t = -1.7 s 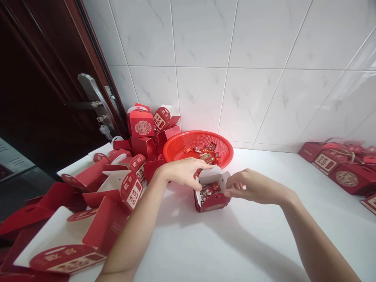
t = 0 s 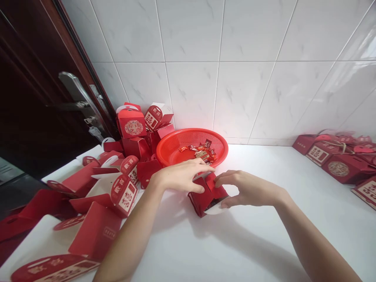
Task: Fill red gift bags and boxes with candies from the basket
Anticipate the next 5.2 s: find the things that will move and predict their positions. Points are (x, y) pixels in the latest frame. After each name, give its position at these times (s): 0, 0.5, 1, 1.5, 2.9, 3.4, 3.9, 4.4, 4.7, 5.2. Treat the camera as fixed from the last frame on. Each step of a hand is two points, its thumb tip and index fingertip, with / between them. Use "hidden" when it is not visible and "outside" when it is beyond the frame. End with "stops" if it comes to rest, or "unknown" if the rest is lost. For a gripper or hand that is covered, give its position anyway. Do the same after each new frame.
red gift box with cord handles: (207, 196) (209, 199) (211, 200) (210, 201) (210, 208) (210, 208) (219, 205) (219, 206) (221, 206) (227, 183)
left hand: (203, 191)/(216, 173) (202, 190)/(203, 184) (202, 189)/(199, 197) (203, 191)/(203, 192) (208, 193)/(210, 191) (213, 200)/(208, 192) (216, 200)/(220, 185) (202, 205)/(213, 171) (199, 197)/(214, 179) (222, 165)/(222, 153)
right hand: (219, 207)/(216, 196) (219, 203)/(223, 198) (217, 189)/(230, 191) (217, 193)/(227, 190) (219, 200)/(219, 197) (217, 202)/(216, 194) (235, 189)/(224, 186) (236, 184)/(237, 187) (236, 174)/(241, 178) (237, 157)/(238, 158)

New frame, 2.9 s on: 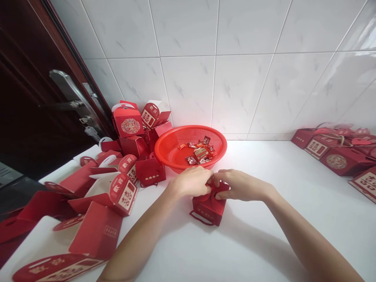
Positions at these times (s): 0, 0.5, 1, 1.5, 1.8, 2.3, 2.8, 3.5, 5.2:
red gift box with cord handles: (209, 204) (210, 204) (219, 201) (220, 203) (224, 204) (240, 182) hidden (263, 167) (346, 180)
left hand: (207, 189)/(210, 187) (212, 196)/(208, 188) (215, 196)/(219, 181) (201, 201)/(211, 168) (199, 194)/(213, 175) (220, 161)/(221, 149) (226, 152)/(223, 128) (246, 182)/(249, 167) (256, 236)/(262, 234)
right hand: (218, 196)/(218, 193) (216, 198)/(216, 190) (235, 185)/(223, 182) (235, 179)/(236, 183) (234, 169)/(239, 173) (235, 153)/(237, 154) (226, 161)/(229, 148) (267, 138)/(267, 135) (291, 167)/(292, 170)

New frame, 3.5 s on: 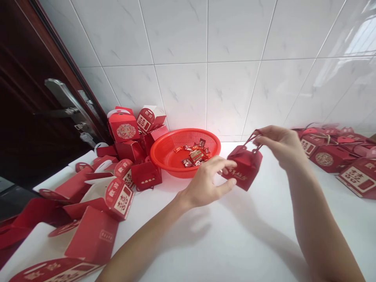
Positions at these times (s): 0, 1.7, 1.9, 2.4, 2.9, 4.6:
red gift box with cord handles: (242, 167) (324, 174) (330, 171) stops
open red gift box with white lining: (62, 251) (62, 251) (62, 251) (72, 251) (170, 232) (207, 195)
left hand: (236, 182)/(239, 167) (250, 234)/(256, 233) (251, 235)/(255, 232) (93, 232)/(92, 216) (165, 244)/(179, 232) (187, 141)/(193, 171)
right hand: (255, 139)/(255, 136) (282, 166)/(283, 169) (292, 175)/(296, 176) (287, 167)/(288, 168) (262, 176)/(259, 173) unknown

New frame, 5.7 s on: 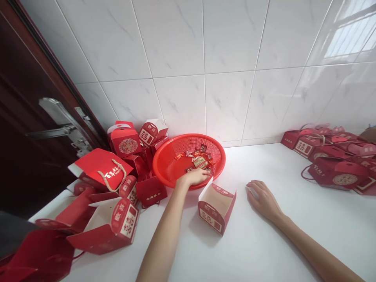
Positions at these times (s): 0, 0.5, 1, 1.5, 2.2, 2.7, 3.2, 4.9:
left hand: (207, 179)/(212, 177) (204, 179)/(210, 177) (205, 178)/(216, 168) (200, 172)/(204, 164) (203, 166)/(206, 165) (204, 164)/(202, 161) (201, 166)/(198, 161) (202, 181)/(201, 172)
right hand: (248, 190)/(245, 189) (249, 190)/(246, 189) (250, 190)/(245, 190) (250, 191)/(245, 191) (252, 187)/(247, 186) (209, 227)/(181, 252) (172, 213)/(166, 213) unknown

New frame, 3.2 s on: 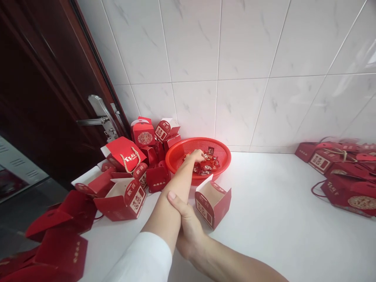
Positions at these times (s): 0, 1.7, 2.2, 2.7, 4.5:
left hand: (206, 165)/(204, 161) (203, 178)/(204, 171) (207, 169)/(204, 170) (207, 166)/(206, 167) (209, 174)/(207, 173)

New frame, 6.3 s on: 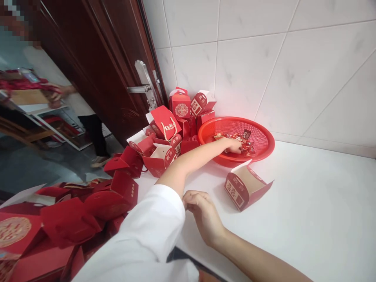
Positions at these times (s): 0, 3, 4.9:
red and white snack packets: hidden (207, 170) (271, 138)
left hand: (240, 155)/(237, 155) (226, 158)/(225, 154) (248, 141)/(249, 138)
right hand: (188, 203)/(185, 213) (205, 168)/(197, 170) (263, 135)/(256, 138)

